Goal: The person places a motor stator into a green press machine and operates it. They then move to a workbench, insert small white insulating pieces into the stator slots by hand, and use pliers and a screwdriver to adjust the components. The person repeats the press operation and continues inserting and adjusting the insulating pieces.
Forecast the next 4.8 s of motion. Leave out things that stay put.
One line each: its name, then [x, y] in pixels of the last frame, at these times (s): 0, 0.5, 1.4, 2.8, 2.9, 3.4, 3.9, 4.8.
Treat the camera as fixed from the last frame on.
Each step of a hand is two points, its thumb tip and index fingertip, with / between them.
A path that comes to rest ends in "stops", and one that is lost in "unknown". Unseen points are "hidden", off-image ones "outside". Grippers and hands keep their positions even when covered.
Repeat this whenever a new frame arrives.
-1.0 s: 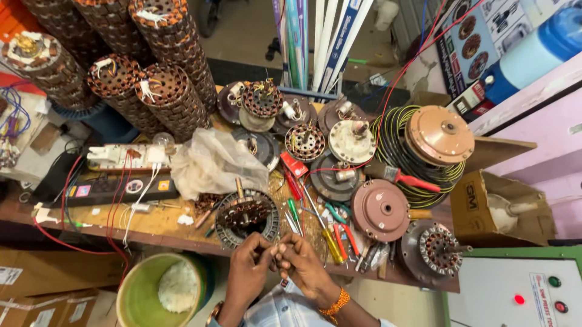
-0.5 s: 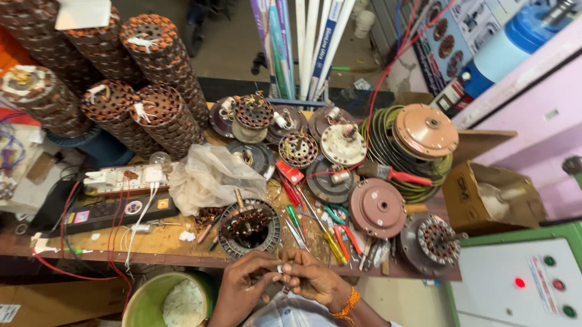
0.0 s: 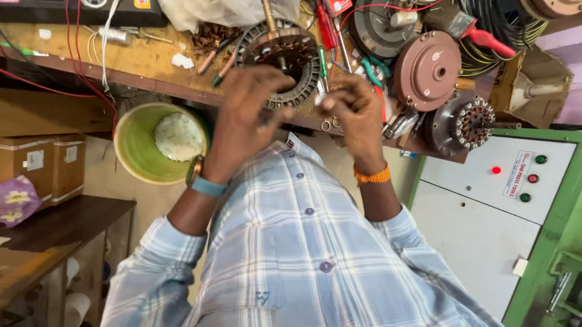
motor stator with metal shaft: [278, 47] [286, 48] [280, 51] [281, 56] [285, 57] [288, 54] [292, 49] [284, 55]
small white insulating piece: [320, 100] [302, 48] [291, 47] [288, 59] [288, 58] [293, 56] [294, 51] [287, 62]
left hand: [287, 115]/[282, 88] [287, 61]/[283, 34] [286, 57]/[287, 34] [284, 70]/[281, 45] [284, 73]/[281, 46] [290, 69]/[285, 45] [295, 63]/[287, 37] [290, 63]/[274, 46]
right hand: [324, 100]/[329, 90] [310, 47]/[311, 41] [301, 49]/[301, 40] [300, 63]/[296, 55] [299, 63]/[296, 55] [301, 67]/[295, 57] [311, 64]/[296, 49] [293, 68]/[293, 44]

